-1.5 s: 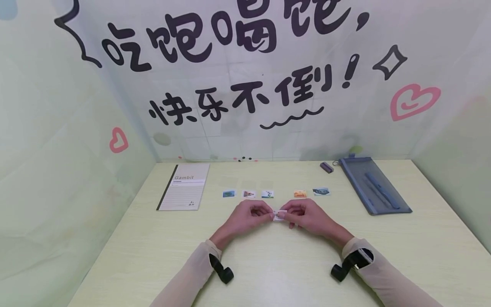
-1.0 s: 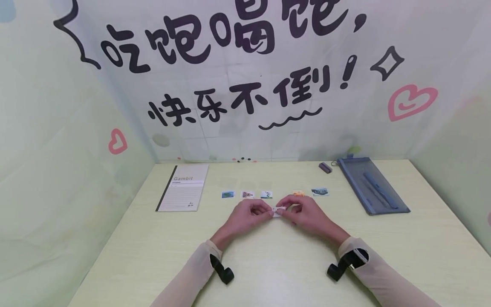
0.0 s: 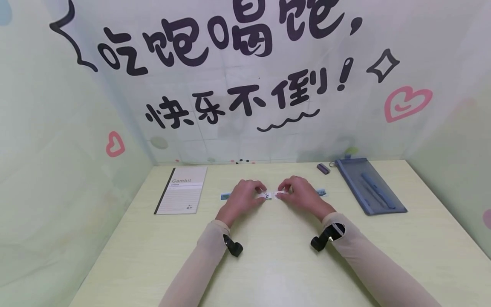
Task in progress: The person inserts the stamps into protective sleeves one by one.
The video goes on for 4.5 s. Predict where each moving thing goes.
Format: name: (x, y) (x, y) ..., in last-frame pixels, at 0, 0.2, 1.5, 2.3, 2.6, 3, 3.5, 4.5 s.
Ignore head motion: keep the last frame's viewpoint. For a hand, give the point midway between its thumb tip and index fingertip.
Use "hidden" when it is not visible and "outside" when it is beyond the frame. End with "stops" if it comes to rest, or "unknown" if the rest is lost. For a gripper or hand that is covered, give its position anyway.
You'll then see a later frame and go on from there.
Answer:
white stamp with blue-green design: (266, 196) (266, 196) (265, 196) (265, 195) (265, 194) (265, 194) (265, 193) (270, 211)
clear plastic sleeve: hidden hidden (266, 185) (267, 185) (267, 184) (270, 185) (279, 195) (281, 216)
left hand: (267, 195) (266, 196) (264, 198) (265, 196) (264, 196) (264, 195) (264, 195) (268, 215)
right hand: (279, 194) (279, 194) (269, 184) (272, 183) (273, 181) (276, 182) (284, 190) (285, 216)

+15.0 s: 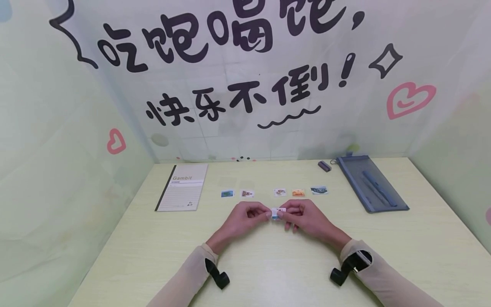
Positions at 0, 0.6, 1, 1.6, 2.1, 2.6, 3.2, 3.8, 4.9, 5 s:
white stamp with blue-green design: (278, 213) (279, 215) (279, 216) (280, 216) (279, 216) (277, 217) (274, 202) (264, 188) stops
clear plastic sleeve: (278, 213) (279, 215) (279, 216) (280, 216) (280, 216) (278, 217) (274, 202) (264, 188) stops
left hand: (273, 216) (272, 216) (273, 217) (274, 218) (274, 219) (273, 222) (257, 202) (248, 193) stops
right hand: (279, 215) (278, 216) (278, 218) (278, 216) (278, 217) (277, 218) (278, 201) (267, 187) stops

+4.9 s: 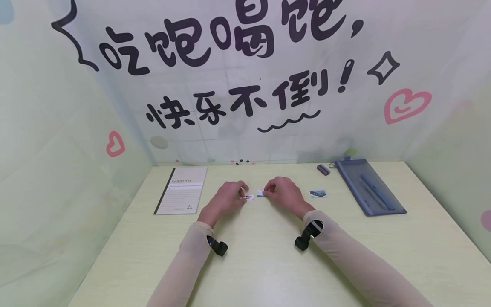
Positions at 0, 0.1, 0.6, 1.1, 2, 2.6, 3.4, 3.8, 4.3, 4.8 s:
white stamp with dark red figure: (249, 197) (249, 197) (243, 193) (241, 187) (245, 191) (263, 201) (270, 213) (270, 213) (271, 211) (270, 208)
clear plastic sleeve: hidden hidden hidden (249, 187) (254, 185) (278, 200) (286, 214) stops
left hand: (248, 196) (248, 195) (241, 189) (239, 188) (243, 189) (261, 203) (270, 212) (271, 212) (270, 209) (269, 207)
right hand: (265, 194) (264, 192) (254, 187) (251, 187) (258, 183) (283, 199) (292, 215) (290, 218) stops

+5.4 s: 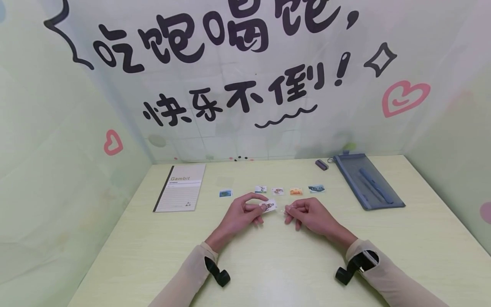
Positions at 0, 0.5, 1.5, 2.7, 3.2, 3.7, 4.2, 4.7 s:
white stamp with dark red figure: (269, 206) (270, 208) (271, 210) (274, 213) (274, 211) (277, 213) stops
left hand: (268, 205) (270, 208) (270, 209) (272, 213) (271, 212) (273, 216) stops

